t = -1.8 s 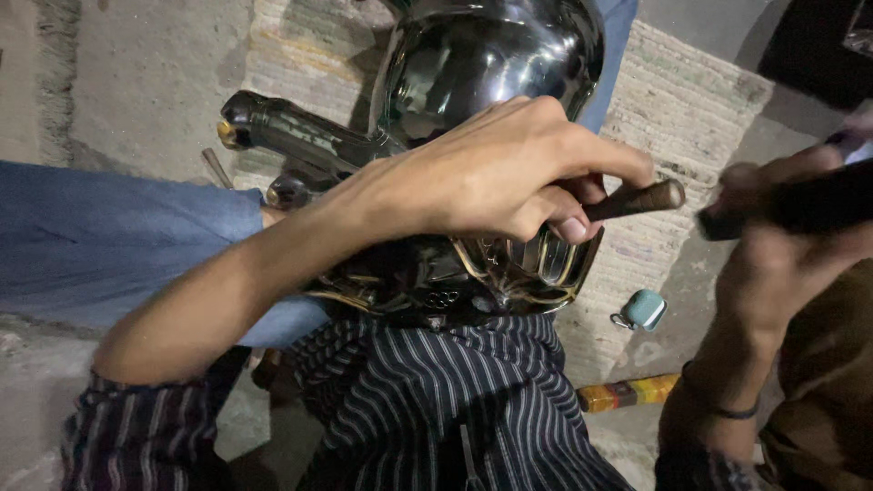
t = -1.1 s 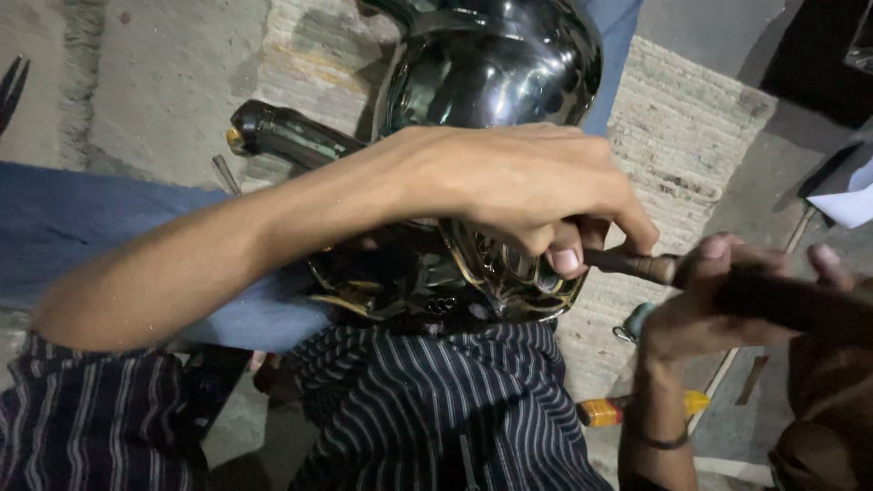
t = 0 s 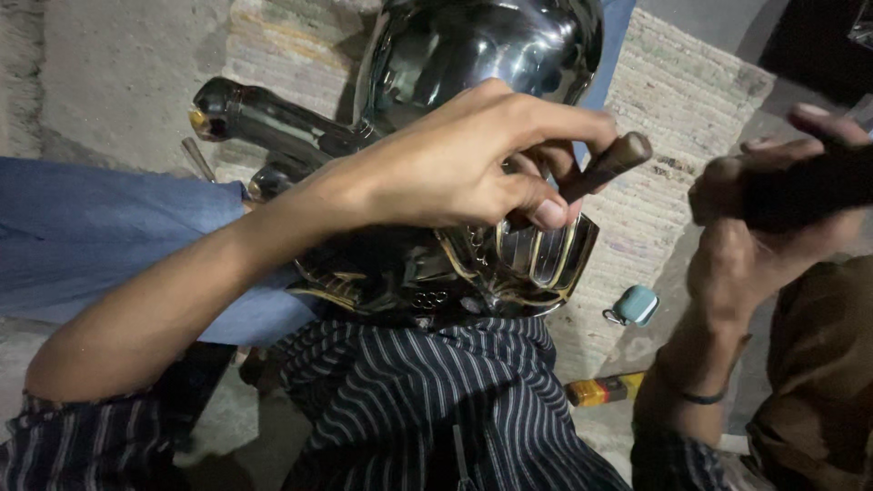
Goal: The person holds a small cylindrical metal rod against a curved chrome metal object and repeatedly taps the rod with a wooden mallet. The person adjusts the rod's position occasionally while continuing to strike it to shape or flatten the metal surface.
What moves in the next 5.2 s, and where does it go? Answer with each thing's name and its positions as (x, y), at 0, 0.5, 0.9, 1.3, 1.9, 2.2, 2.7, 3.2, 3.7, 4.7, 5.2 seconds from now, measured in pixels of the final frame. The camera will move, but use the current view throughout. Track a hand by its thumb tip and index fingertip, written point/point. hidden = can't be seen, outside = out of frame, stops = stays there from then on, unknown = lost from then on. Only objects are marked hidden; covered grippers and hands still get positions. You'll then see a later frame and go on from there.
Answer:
small cylindrical metal rod: (604, 168) (609, 168) (594, 164) (577, 166) (506, 195) (474, 206) (497, 169) (568, 140) (548, 137) (555, 144) (576, 170)
wooden mallet stick: (812, 188) (708, 142) (804, 66) (800, 80) (575, 118) (518, 121) (813, 98) (790, 122) (769, 64) (773, 66) (775, 67)
left hand: (570, 204)/(633, 127) (568, 199)/(611, 142) (563, 199)/(602, 133) (533, 193)/(571, 144) (502, 201)/(503, 188) (493, 213)/(486, 207) (513, 212)/(521, 159) (531, 173)/(569, 119) (548, 186)/(543, 97) (535, 183)/(552, 116) (549, 192)/(585, 144)
right hand: (724, 178)/(804, 126) (697, 183)/(742, 95) (700, 170)/(710, 93) (707, 145)/(742, 25) (652, 100)/(595, 32) (647, 77)/(552, 50) (707, 130)/(797, 54) (708, 138)/(752, 97) (686, 115)/(720, 66) (652, 106)/(678, 54) (682, 130)/(720, 86)

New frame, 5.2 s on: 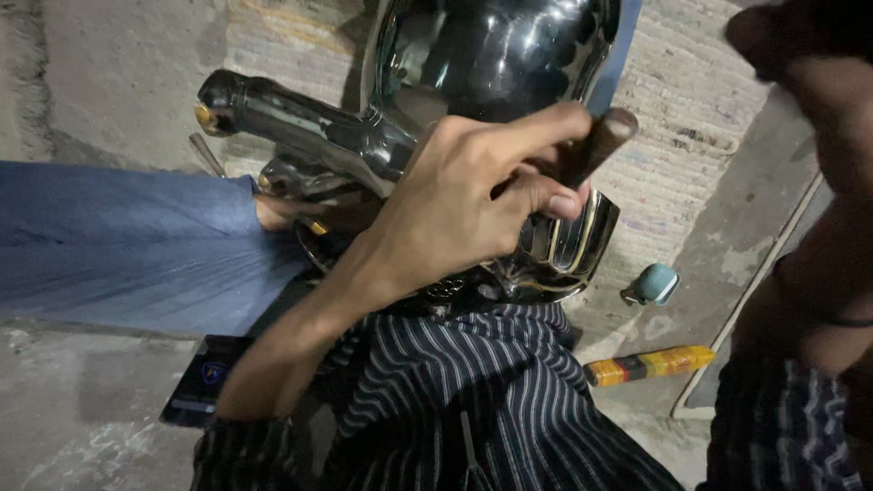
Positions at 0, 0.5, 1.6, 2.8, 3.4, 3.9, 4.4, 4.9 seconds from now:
small cylindrical metal rod: (595, 150) (649, 188) (648, 273) (636, 190) (596, 175) (558, 175) (507, 200) (467, 184)
wooden mallet stick: (812, 27) (824, 137) (733, 286) (801, 161) (785, 103) (693, 108) (616, 124) (538, 172)
left hand: (566, 173)/(604, 121) (599, 210)/(649, 164) (601, 257)/(680, 264) (590, 217)/(631, 169) (540, 193)/(592, 159) (526, 186)/(550, 158) (503, 204)/(520, 188) (492, 223)/(503, 215)
right hand: (707, 100)/(749, 51) (723, 161)/(769, 131) (696, 236)/(772, 229) (730, 156)/(774, 111) (749, 163)/(761, 93) (770, 57)/(726, 33) (698, 104)/(634, 50) (642, 108)/(509, 63)

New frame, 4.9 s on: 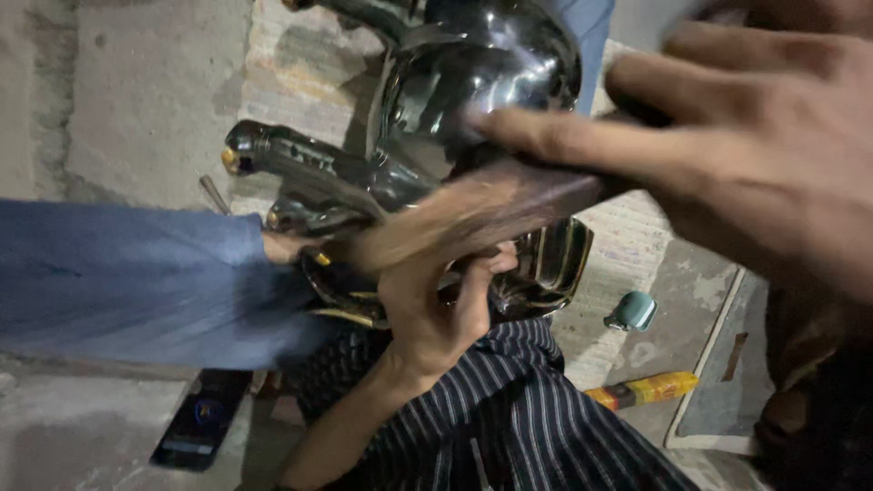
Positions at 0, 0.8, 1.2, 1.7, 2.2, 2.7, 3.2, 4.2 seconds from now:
small cylindrical metal rod: (464, 214) (401, 190) (538, 213) (552, 194) (561, 207) (590, 235) (606, 280) (548, 212)
wooden mallet stick: (525, 202) (724, 95) (733, 151) (745, 151) (757, 153) (756, 188) (691, 287) (737, 132)
left hand: (486, 248)/(496, 240) (448, 219)/(434, 196) (545, 253)/(560, 199) (540, 222)/(557, 190) (543, 240)/(570, 198) (554, 261)/(572, 231) (539, 273)/(606, 261) (542, 246)/(566, 208)
right hand: (608, 148)/(498, 113) (641, 122)/(703, 64) (670, 182)/(728, 135) (698, 192)/(710, 167) (651, 179)/(662, 140) (677, 226)/(713, 187) (665, 257)/(717, 231) (708, 183)/(723, 151)

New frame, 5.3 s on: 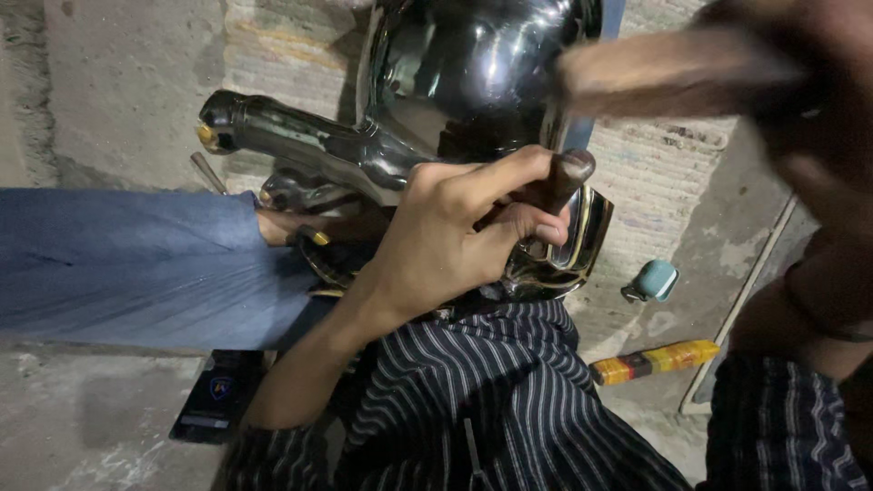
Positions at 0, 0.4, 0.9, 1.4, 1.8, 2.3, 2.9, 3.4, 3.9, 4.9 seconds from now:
small cylindrical metal rod: (561, 185) (555, 192) (551, 183) (567, 218) (622, 280) (505, 220) (353, 169) (337, 167) (325, 171) (585, 82)
wooden mallet stick: (709, 75) (834, 70) (835, 49) (716, 177) (731, 267) (811, 196) (646, 85) (647, 82) (642, 85) (728, 42)
left hand: (537, 210)/(571, 177) (547, 216)/(560, 189) (538, 206)/(559, 186) (570, 237)/(591, 199) (573, 282)/(636, 266) (509, 214)/(544, 198) (393, 185)/(374, 165) (372, 176)/(348, 153) (359, 178)/(333, 155) (573, 137)/(617, 48)
right hand: (692, 144)/(690, 44) (714, 139)/(717, 41) (757, 77)/(747, 36) (738, 164)/(730, 105) (749, 200)/(783, 191) (729, 173)/(822, 143) (599, 66)/(613, 47) (597, 61)/(608, 34) (601, 61)/(607, 32) (648, 75)/(693, 37)

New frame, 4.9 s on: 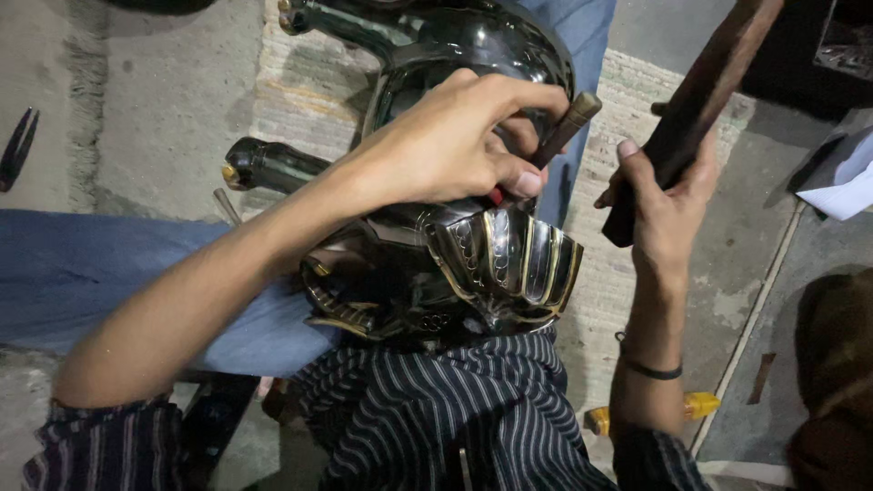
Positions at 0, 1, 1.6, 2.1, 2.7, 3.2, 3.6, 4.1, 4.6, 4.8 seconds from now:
small cylindrical metal rod: (558, 139) (497, 95) (426, 132) (579, 133) (614, 155) (610, 154) (599, 142) (577, 111) (597, 144) (599, 145)
wooden mallet stick: (692, 109) (776, 153) (729, 450) (798, 275) (720, 136) (689, 130) (790, 87) (758, 81) (742, 104) (805, 92)
left hand: (548, 185)/(584, 112) (538, 140)/(549, 38) (467, 183)/(453, 134) (594, 189)/(602, 134) (613, 202)/(660, 142) (624, 200)/(677, 117) (609, 188)/(641, 99) (607, 164)/(633, 85) (605, 190)/(632, 127) (616, 189)/(644, 127)
right hand: (624, 134)/(662, 103) (707, 167)/(821, 96) (774, 456)/(826, 426) outside/(871, 295) (656, 166)/(708, 137) (661, 151)/(697, 55) (679, 69)/outside (650, 96)/(709, 8) (665, 122)/(715, 77) (722, 106)/(780, 64)

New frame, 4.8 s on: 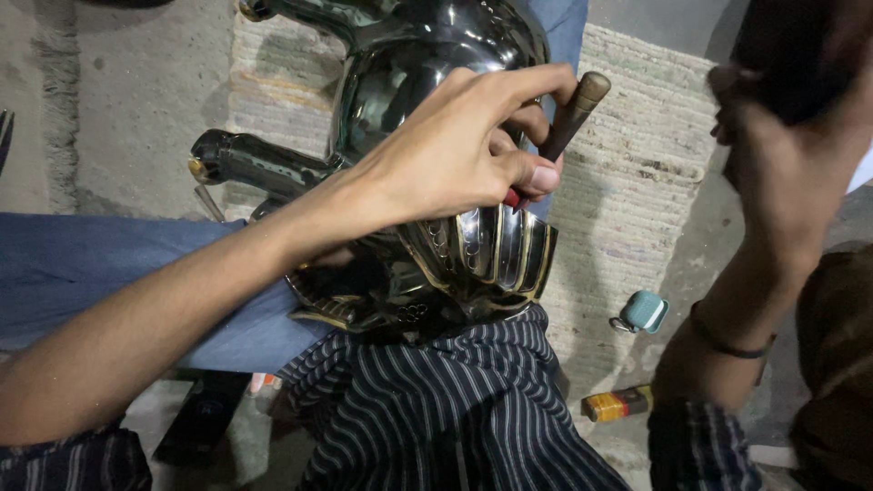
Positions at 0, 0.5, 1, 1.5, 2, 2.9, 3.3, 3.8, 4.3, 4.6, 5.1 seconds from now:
small cylindrical metal rod: (569, 121) (613, 162) (626, 213) (623, 245) (600, 142) (608, 154) (601, 151) (581, 141) (575, 129) (567, 133) (563, 132)
wooden mallet stick: (788, 57) (777, 139) (696, 230) (677, 269) (752, 186) (741, 130) (757, 123) (675, 108) (698, 95) (756, 94) (768, 107)
left hand: (589, 167)/(614, 100) (626, 210)/(712, 107) (606, 263)/(691, 219) (619, 278)/(695, 252) (630, 206)/(711, 96) (609, 201)/(681, 111) (596, 188)/(667, 91) (574, 177)/(608, 95) (584, 178)/(607, 86) (577, 179)/(608, 91) (569, 172)/(589, 105)
right hand: (703, 77)/(762, 29) (671, 163)/(723, 88) (674, 198)/(758, 170) (654, 184)/(721, 197) (653, 141)/(728, 114) (657, 124)/(733, 60) (656, 126)/(721, 62) (656, 155)/(671, 74) (610, 126)/(652, 50) (660, 94)/(702, 47) (682, 107)/(721, 38)

